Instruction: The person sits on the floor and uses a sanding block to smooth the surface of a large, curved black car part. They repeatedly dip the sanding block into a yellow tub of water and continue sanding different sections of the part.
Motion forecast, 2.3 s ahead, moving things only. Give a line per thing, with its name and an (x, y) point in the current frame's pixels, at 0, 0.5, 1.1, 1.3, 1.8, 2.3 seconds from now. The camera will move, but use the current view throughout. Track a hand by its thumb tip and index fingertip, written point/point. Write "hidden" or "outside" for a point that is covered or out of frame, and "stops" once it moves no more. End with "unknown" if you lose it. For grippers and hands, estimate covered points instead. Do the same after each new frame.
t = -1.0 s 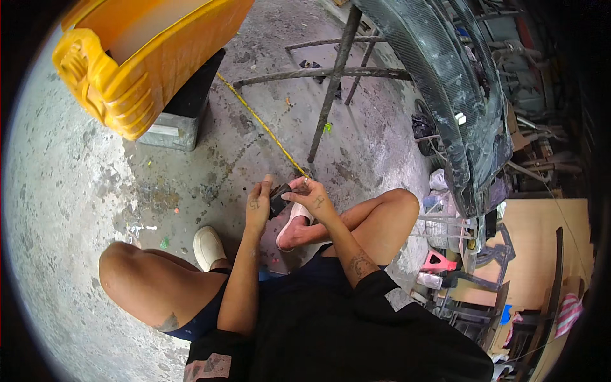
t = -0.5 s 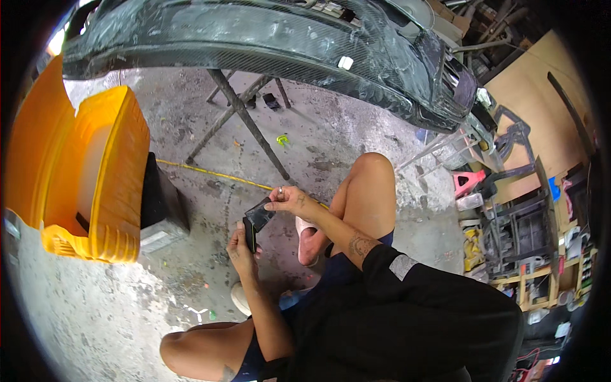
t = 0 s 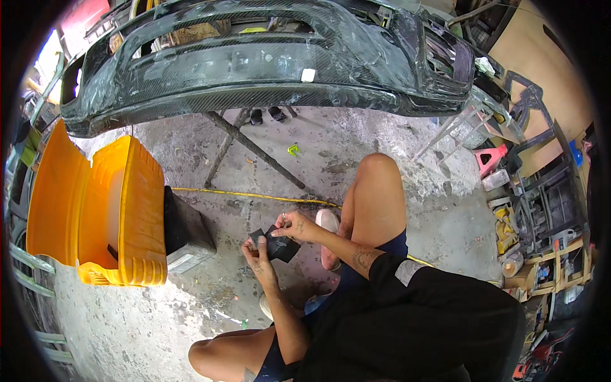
black sandpaper sheet: (281, 245) (282, 240) (232, 203) (114, 204) (151, 167) (145, 201)
small black sanding block: (257, 239) (255, 241) (254, 244) (261, 243) (270, 227) (271, 228)
left hand: (258, 241)/(255, 242) (262, 238)/(250, 237) (255, 237)/(254, 234) (266, 235)/(262, 232) (277, 223)/(269, 221) (273, 226)/(269, 226)
right hand: (272, 236)/(277, 230) (277, 232)/(281, 230) (235, 205)/(236, 196) (123, 200)/(119, 191) (120, 161)/(109, 165) (136, 189)/(135, 192)

